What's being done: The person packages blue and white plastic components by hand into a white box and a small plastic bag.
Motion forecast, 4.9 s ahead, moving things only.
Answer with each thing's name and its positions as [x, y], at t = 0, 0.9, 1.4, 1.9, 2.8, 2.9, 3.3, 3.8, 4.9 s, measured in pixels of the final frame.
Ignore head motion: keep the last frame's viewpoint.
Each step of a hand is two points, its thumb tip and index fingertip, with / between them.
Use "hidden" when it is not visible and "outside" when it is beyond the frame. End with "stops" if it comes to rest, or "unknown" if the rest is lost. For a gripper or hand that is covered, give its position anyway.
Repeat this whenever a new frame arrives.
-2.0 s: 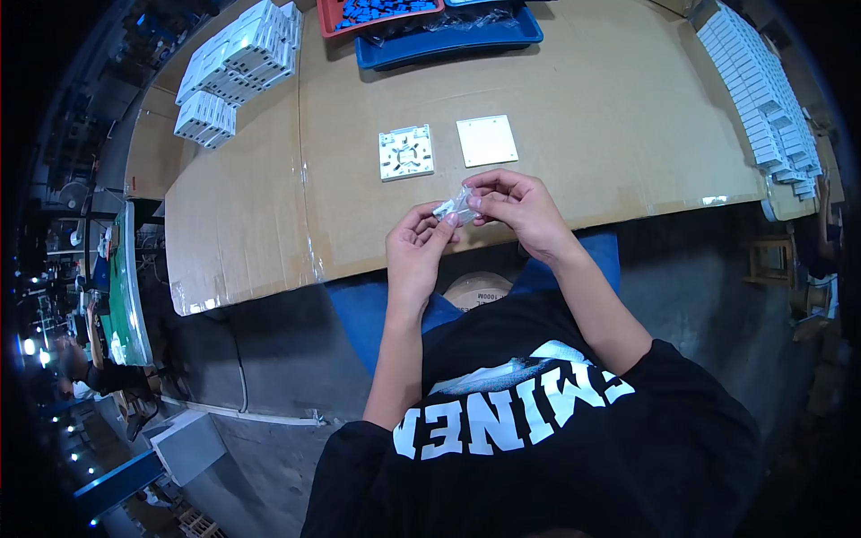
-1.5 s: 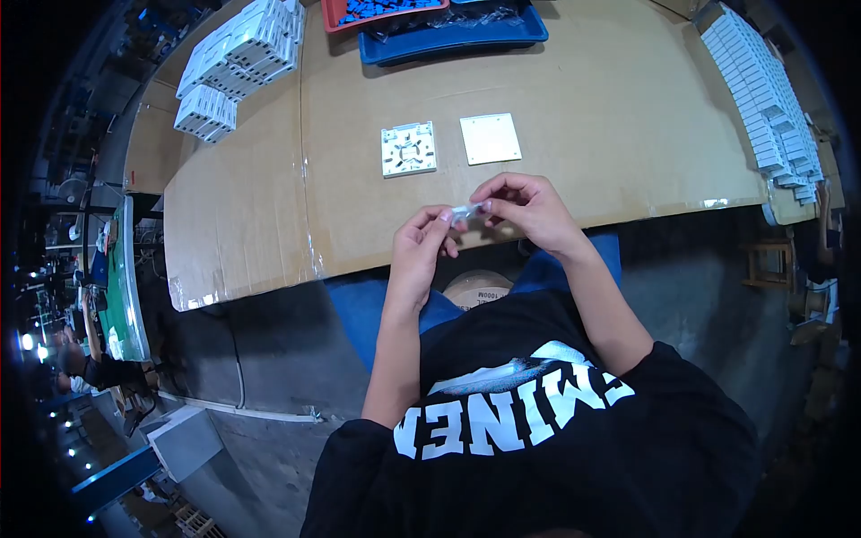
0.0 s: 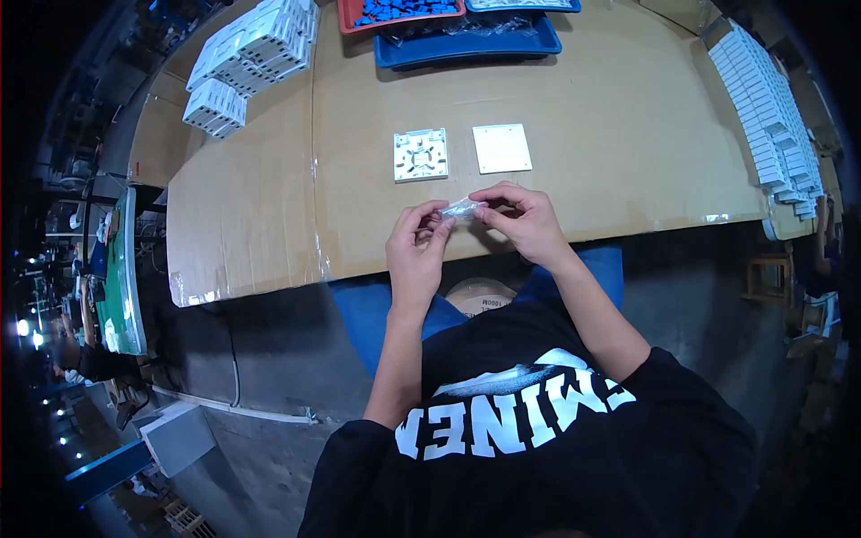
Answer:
small clear bag of parts: [460, 208] [424, 162] [422, 167] [428, 159] stops
left hand: [449, 224]/[445, 206] [407, 171]/[413, 160] [406, 193]/[416, 169] [419, 189]/[417, 165] [419, 185]/[413, 159] [419, 188]/[412, 156] [417, 184]/[397, 135] [416, 184]/[398, 138] [418, 196]/[394, 145]
right hand: [479, 210]/[472, 201] [442, 165]/[442, 157] [444, 174]/[441, 168] [455, 159]/[447, 154] [452, 155]/[445, 146] [448, 141]/[444, 134] outside outside [508, 75]/[478, 67]

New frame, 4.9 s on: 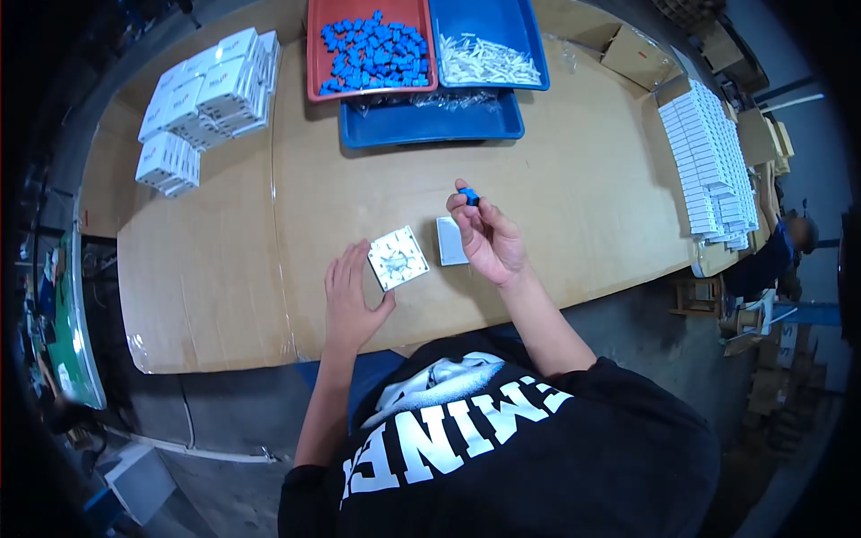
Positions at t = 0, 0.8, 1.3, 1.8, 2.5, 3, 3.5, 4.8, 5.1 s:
small clear bag of parts: [396, 262] hidden hidden [385, 260] [368, 284] [385, 284] [411, 282] hidden [418, 295]
white square box base: [397, 258] [388, 262] [388, 261] [389, 255] [370, 285] [388, 286] [415, 284] hidden [425, 299]
white square box lid: [453, 241] [453, 241] [453, 241] [453, 241] [446, 258] [481, 201] [428, 240] [418, 283] [419, 285]
small blue plastic connector: [470, 196] [371, 253] [374, 252] [383, 233] [397, 289] [414, 289] [442, 292] hidden [449, 306]
left hand: [388, 294]/[366, 247] [388, 290]/[358, 245] [387, 291]/[359, 246] [392, 291]/[362, 250] [330, 281]/[367, 247] [354, 275]/[395, 250] [376, 269]/[422, 255] unknown
right hand: [485, 200]/[456, 184] [380, 260]/[374, 246] [382, 269]/[374, 250] [463, 269]/[455, 238] [445, 272]/[443, 246] [518, 185]/[468, 179] [441, 226]/[409, 226] [415, 286]/[397, 279] [413, 283]/[399, 283]

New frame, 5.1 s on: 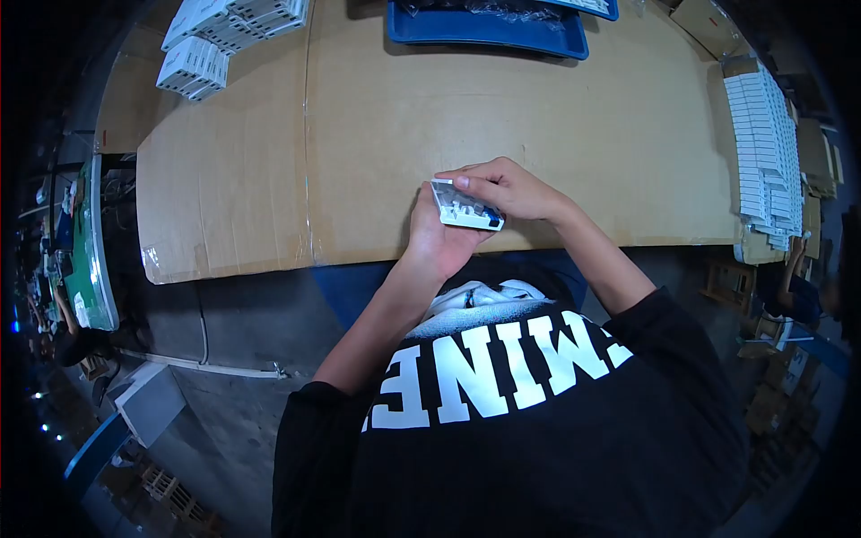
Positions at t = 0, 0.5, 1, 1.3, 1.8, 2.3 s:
white square box base: [465, 207] [461, 210] [469, 223] [468, 223] [490, 211] [454, 176]
white square box lid: [461, 188] [456, 195] [477, 219] [473, 220] [494, 222] [459, 178]
left hand: [436, 178]/[475, 170] [429, 179]/[469, 173] [423, 182]/[480, 182] [444, 180]/[478, 182] [494, 236]/[494, 192] [418, 171]/[430, 148]
right hand: [456, 182]/[440, 184] [452, 197]/[436, 186] [476, 260]/[453, 194] [475, 255]/[455, 179] [521, 232]/[502, 191] [485, 211]/[481, 181]

